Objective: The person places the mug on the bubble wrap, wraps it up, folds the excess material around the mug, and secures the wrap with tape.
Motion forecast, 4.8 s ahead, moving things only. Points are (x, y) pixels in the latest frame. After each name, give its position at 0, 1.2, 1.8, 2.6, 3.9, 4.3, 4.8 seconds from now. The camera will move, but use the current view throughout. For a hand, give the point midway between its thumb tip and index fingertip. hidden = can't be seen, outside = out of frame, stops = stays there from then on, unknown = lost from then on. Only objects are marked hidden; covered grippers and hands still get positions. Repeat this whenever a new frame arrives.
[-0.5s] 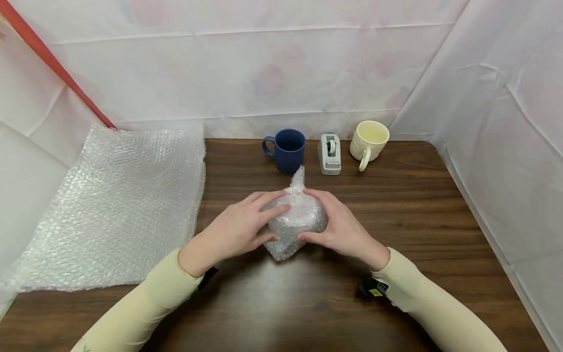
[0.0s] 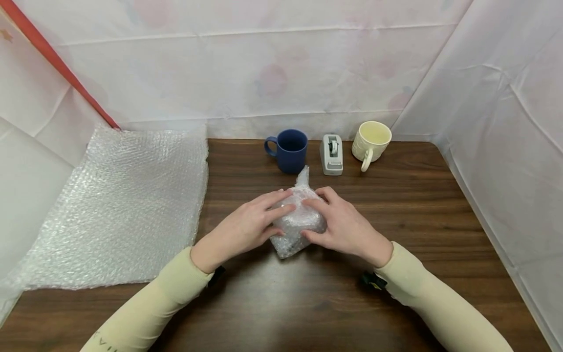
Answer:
mug wrapped in bubble wrap: (297, 218) (316, 213) (325, 210) (356, 212) (439, 197) stops
bubble wrap sheet: (126, 206) (126, 206) (126, 206) (126, 206) (124, 203) (117, 200) (115, 169)
left hand: (281, 222) (304, 215) (316, 213) (300, 220) (191, 192) (168, 186) (129, 162)
right hand: (294, 218) (313, 204) (324, 200) (354, 204) (444, 184) (448, 184) (430, 180)

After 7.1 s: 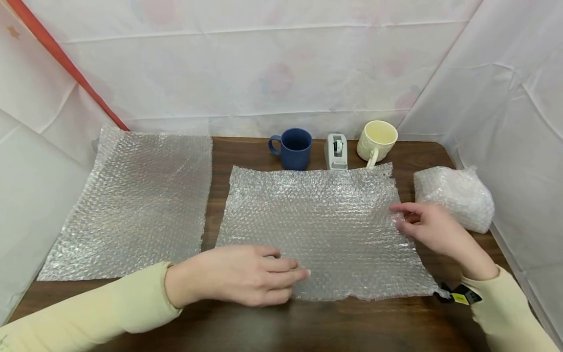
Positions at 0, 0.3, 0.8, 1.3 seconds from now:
left hand: (278, 290) (273, 289) (252, 234) (250, 244)
right hand: (386, 218) (384, 218) (386, 198) (368, 164)

